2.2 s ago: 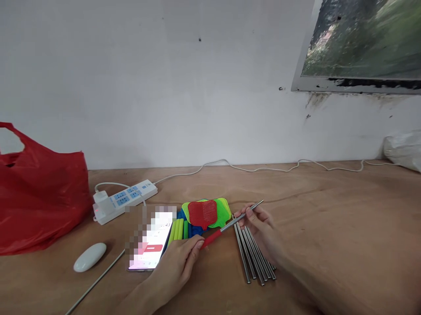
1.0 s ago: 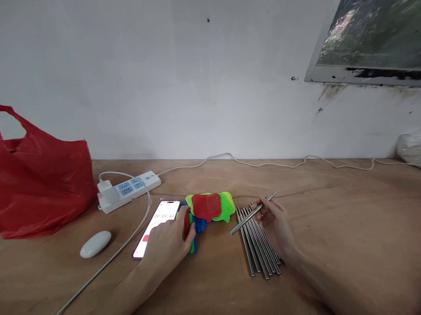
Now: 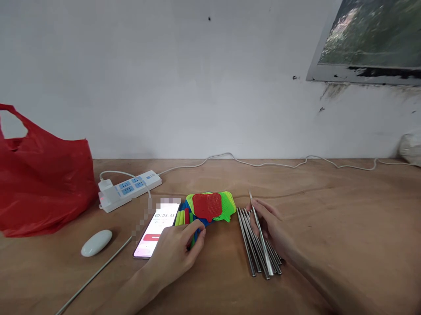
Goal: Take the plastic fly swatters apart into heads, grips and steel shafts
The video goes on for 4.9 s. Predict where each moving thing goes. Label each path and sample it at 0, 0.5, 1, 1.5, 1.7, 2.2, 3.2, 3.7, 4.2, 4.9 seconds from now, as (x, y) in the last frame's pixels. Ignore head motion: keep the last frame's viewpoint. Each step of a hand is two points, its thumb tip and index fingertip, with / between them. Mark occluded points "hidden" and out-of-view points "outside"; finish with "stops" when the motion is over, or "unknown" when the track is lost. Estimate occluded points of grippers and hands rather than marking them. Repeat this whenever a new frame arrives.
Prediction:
steel shaft: (261, 234) (227, 240) (225, 230) (229, 229) (230, 228) (229, 228) (236, 223) (237, 220) (236, 221) (230, 228)
left hand: (201, 231)/(201, 238) (210, 243)/(208, 252) (210, 244)/(208, 250) (212, 243)/(210, 251) (211, 242)/(210, 251) (212, 242)/(209, 253) (213, 242)/(208, 257) (210, 240)/(204, 260) (202, 241)/(198, 263) (187, 250)/(182, 275)
right hand: (251, 200)/(248, 213) (241, 215)/(235, 222) (241, 212)/(239, 219) (247, 212)/(245, 216) (248, 209)/(247, 213) (244, 213)/(241, 217) (245, 209)/(239, 215) (249, 204)/(245, 210) (254, 199)/(253, 206) (265, 197)/(260, 202)

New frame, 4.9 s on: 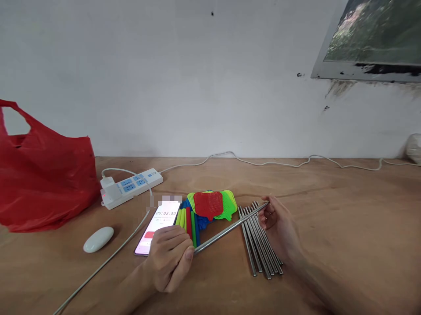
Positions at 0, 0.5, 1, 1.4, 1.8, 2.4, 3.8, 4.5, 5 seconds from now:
steel shaft: (232, 227) (228, 225) (227, 229) (225, 235) (226, 238) (229, 239) (228, 250) (228, 253) (225, 248)
left hand: (188, 248)/(182, 273) (190, 237)/(184, 260) (197, 237)/(188, 258) (204, 250)/(186, 261) (205, 250)/(185, 261) (202, 249)/(182, 261) (199, 252)/(187, 270) (205, 246)/(194, 270) (208, 243)/(196, 265)
right hand: (268, 197)/(262, 202) (261, 198)/(259, 209) (259, 198)/(269, 214) (258, 197)/(267, 212) (258, 196)/(267, 212) (249, 209)/(269, 223) (244, 213)/(250, 244) (248, 213)/(248, 256) (234, 224)/(243, 247)

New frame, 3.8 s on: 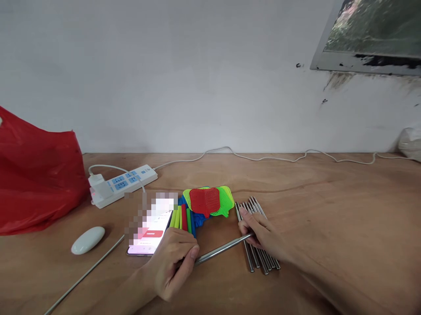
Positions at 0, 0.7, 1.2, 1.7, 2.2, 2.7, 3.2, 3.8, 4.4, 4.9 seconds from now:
steel shaft: (225, 248) (225, 250) (222, 245) (248, 202) hidden hidden hidden hidden hidden hidden
steel shaft: (245, 242) (245, 242) (245, 242) (245, 242) (245, 242) (245, 242) (245, 245) (247, 240) (244, 241) (260, 216)
left hand: (194, 251)/(181, 270) (201, 244)/(189, 270) (204, 241)/(192, 264) (201, 229)/(184, 250) (206, 238)/(194, 254) (223, 280)/(235, 258) (207, 239)/(210, 246) (208, 239)/(209, 249) (200, 225)/(205, 225) (200, 226)/(206, 208)
right hand: (241, 209)/(247, 240) (245, 209)/(245, 253) (231, 221)/(241, 244) (263, 189)/(263, 202) unknown

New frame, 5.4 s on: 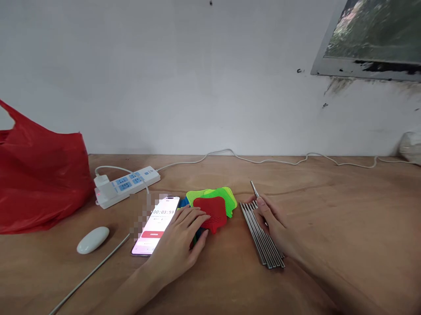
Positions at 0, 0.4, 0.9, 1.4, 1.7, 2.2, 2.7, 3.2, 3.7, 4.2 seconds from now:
steel shaft: (265, 214) (253, 221) (236, 240) (239, 237) (242, 245) (250, 256) (245, 259) (238, 253) (240, 255) (241, 259)
left hand: (204, 230)/(214, 219) (207, 230)/(212, 225) (216, 240)/(216, 243) (199, 239)/(197, 249) (201, 249)/(201, 258) (200, 255)/(203, 269) (198, 259)/(203, 269) (193, 258)/(197, 260) (196, 253)/(201, 262) (213, 258)/(210, 267)
right hand: (258, 199)/(246, 204) (244, 225)/(237, 222) (228, 242)/(223, 237) (248, 236)/(250, 242) (254, 245)/(260, 254) (243, 258)/(246, 266) (245, 261)/(252, 271) (255, 257)/(255, 262) (266, 256)/(271, 267) (251, 260)/(248, 265)

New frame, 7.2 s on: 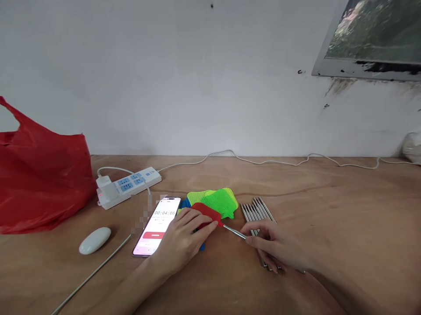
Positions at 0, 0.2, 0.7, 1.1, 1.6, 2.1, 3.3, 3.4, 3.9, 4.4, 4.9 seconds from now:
red plastic grip: (190, 226) (190, 226) (190, 226) (190, 226) (190, 226) (190, 226) (190, 226) (190, 226) (190, 226) (197, 219) (212, 239)
steel shaft: (260, 246) (260, 247) (262, 253) (262, 250) (263, 254) (262, 255) (277, 245) (277, 245) (278, 247) (274, 246) (245, 216)
red fly swatter head: (205, 214) (204, 216) (202, 212) (201, 209) (207, 213) (207, 213) (245, 181) (243, 182) (240, 185) (249, 183) (289, 190)
left hand: (209, 228)/(219, 225) (206, 230)/(221, 228) (210, 236)/(221, 231) (193, 202)/(198, 187) (203, 210)/(207, 194) (205, 213)/(202, 195) (190, 216)/(182, 226) (190, 218)/(182, 226) (189, 226)/(183, 230) (194, 225)/(193, 226) (205, 248)/(207, 245)
right hand: (243, 240)/(241, 246) (243, 241)/(239, 249) (238, 241)/(238, 255) (241, 239)/(240, 251) (236, 241)/(237, 258) (237, 242)/(253, 259) (257, 206)/(251, 221) (257, 206)/(250, 221) (253, 208)/(249, 224) (257, 204)/(251, 217) (264, 201)/(257, 203)

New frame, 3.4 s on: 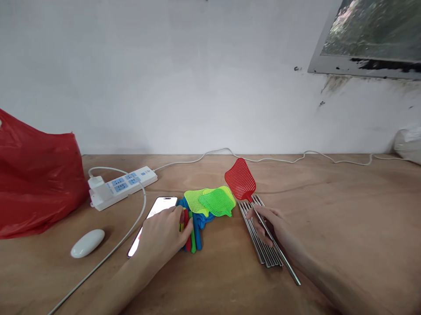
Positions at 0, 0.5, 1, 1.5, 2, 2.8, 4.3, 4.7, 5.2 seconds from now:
red plastic grip: (187, 228) (187, 226) (193, 219) (208, 238) (209, 243) (216, 246) hidden (298, 254) (292, 246)
steel shaft: (274, 242) (275, 245) (271, 243) (242, 214) (244, 216) (241, 225) (270, 214) stops
red fly swatter head: (240, 180) (237, 183) (246, 181) (286, 187) (289, 183) (279, 191) (251, 187) stops
left hand: (187, 217)/(179, 226) (186, 226)/(180, 230) (191, 224)/(189, 225) (202, 248)/(204, 244) (210, 248)/(211, 247) (219, 249)/(219, 251) (215, 249)/(212, 261) (216, 252)/(211, 262) (216, 253)/(210, 264)
right hand: (254, 204)/(248, 219) (250, 206)/(246, 222) (254, 202)/(248, 215) (261, 199)/(254, 201) (261, 199)/(255, 201) (244, 217)/(238, 220) (270, 210)/(268, 210) (271, 210)/(267, 209) (267, 205)/(261, 201)

